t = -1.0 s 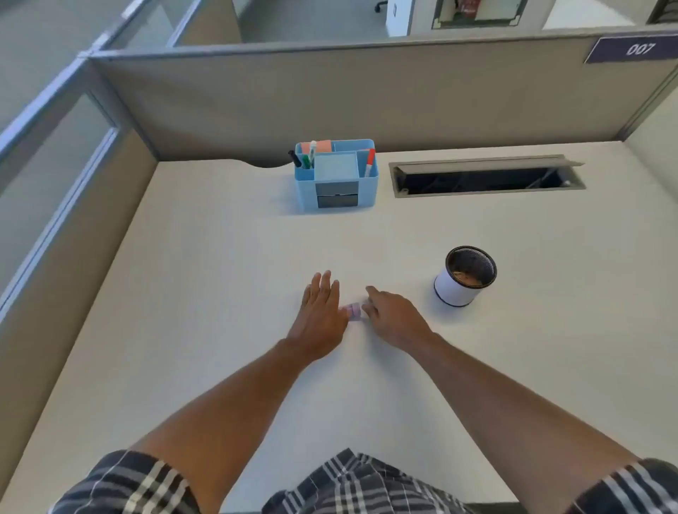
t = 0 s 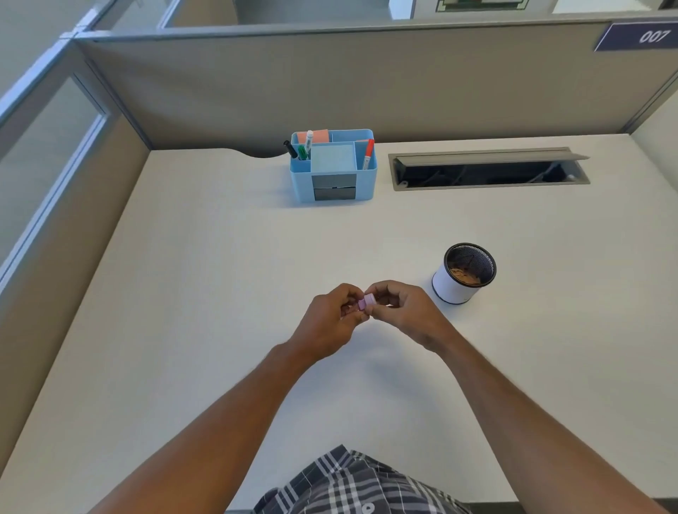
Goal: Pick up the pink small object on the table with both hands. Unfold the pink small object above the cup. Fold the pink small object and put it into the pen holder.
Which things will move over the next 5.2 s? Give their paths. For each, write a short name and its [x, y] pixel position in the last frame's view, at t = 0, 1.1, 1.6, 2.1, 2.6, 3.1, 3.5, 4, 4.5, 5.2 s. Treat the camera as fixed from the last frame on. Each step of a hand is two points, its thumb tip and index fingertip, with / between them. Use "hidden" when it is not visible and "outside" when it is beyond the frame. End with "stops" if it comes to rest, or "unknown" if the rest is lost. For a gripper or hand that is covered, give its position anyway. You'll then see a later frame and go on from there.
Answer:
small translucent pink container: [362, 304] [375, 287] [434, 260] [463, 254] [433, 252] [421, 253] [412, 253] [403, 257] [391, 261] [353, 254]
small pink cap: hidden [389, 281] [503, 244] [518, 247] [472, 249] [442, 248] [430, 248] [420, 251] [405, 256] hidden
left hand: [365, 312]/[364, 303] [362, 300]/[367, 286] [426, 266]/[432, 240] [454, 259]/[467, 239] [423, 261]/[426, 244] [409, 262]/[412, 245] [402, 263]/[406, 247] [392, 267]/[401, 250] [379, 272]/[389, 259] [341, 263]/[346, 248]
right hand: [365, 299]/[362, 301] [386, 289]/[384, 278] [504, 249]/[500, 241] [515, 253]/[516, 246] [474, 253]/[473, 240] [446, 255]/[441, 241] [434, 255]/[428, 239] [424, 258]/[417, 240] [408, 266]/[403, 247] [368, 269]/[373, 247]

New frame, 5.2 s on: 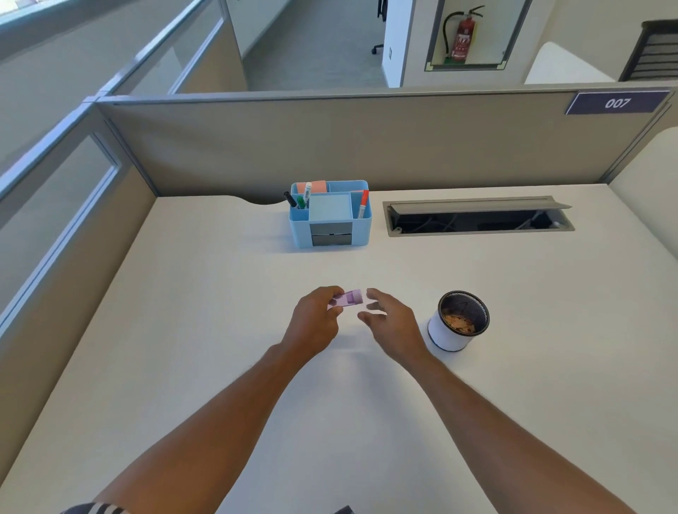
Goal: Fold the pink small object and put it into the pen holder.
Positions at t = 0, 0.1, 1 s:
small translucent pink container: [347, 299] [340, 283] [332, 210]
left hand: [336, 308]/[341, 293] [329, 293]/[332, 277] [318, 213]/[326, 206]
right hand: [362, 314]/[368, 292] [352, 315]/[363, 291] [338, 328]/[348, 307]

